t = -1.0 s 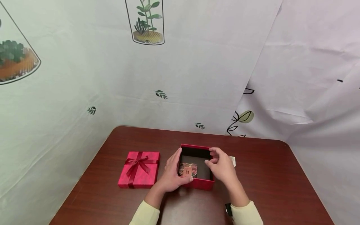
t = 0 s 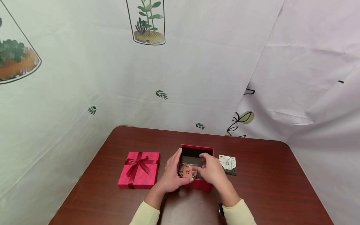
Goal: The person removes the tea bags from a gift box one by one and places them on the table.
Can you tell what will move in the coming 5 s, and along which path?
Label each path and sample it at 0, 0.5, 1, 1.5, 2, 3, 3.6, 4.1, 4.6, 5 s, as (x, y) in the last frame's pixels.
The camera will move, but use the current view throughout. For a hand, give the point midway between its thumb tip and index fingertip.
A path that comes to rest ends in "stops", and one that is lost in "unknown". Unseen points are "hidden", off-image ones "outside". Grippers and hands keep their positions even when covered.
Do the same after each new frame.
orange and dark green tea bag: (188, 171) (188, 171) (188, 171) (188, 171) (187, 171) (187, 170) (188, 168) (191, 166) (196, 164) (200, 162)
right hand: (195, 164) (194, 165) (191, 168) (190, 169) (189, 171) (187, 171) (188, 167) (192, 165) (199, 163) (203, 161)

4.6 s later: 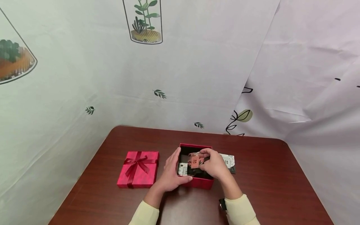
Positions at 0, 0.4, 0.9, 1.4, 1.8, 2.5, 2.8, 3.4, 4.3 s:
orange and dark green tea bag: (195, 163) (199, 161) (203, 160) (203, 161) (202, 160) (205, 159) (207, 158) (211, 158) (220, 158)
right hand: (198, 162) (202, 160) (207, 159) (207, 160) (206, 159) (209, 158) (212, 158) (217, 157) (227, 159)

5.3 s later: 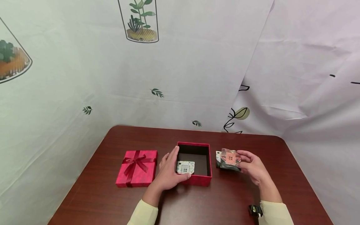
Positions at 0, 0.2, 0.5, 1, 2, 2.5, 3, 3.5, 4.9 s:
orange and dark green tea bag: (230, 159) (233, 162) (236, 163) (241, 163) (245, 163) stops
right hand: (237, 159) (239, 161) (242, 162) (247, 163) (252, 163) (253, 164) (255, 163) (257, 164) (247, 149)

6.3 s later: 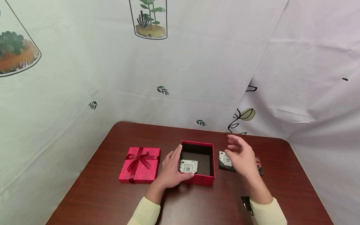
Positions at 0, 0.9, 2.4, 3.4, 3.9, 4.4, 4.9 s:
right hand: (225, 144) (206, 149) (188, 161) (185, 166) (186, 166) (187, 165) (188, 162)

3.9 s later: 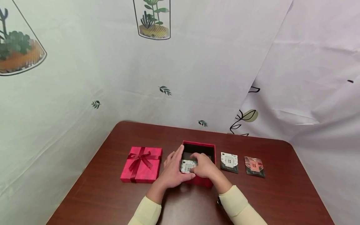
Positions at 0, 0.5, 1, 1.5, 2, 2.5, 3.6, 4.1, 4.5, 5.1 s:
white and dark green tea bag: (189, 167) (189, 168) (189, 167) (189, 167) (189, 166) (190, 164) (194, 158) (198, 156) (202, 155) (208, 155)
right hand: (187, 166) (188, 166) (189, 163) (189, 167) (188, 168) (189, 164) (193, 158) (197, 158) (202, 158) (208, 158)

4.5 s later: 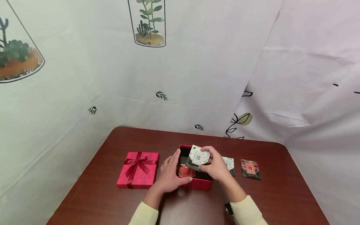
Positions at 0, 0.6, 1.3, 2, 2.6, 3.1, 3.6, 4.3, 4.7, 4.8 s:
white and dark green tea bag: (198, 158) (204, 158) (211, 160) (219, 158) (226, 158) (233, 159) (235, 160) (243, 162) (248, 163) (249, 163)
right hand: (198, 161) (205, 161) (212, 162) (220, 161) (228, 160) (234, 161) (238, 162) (246, 165) (251, 165) (253, 166)

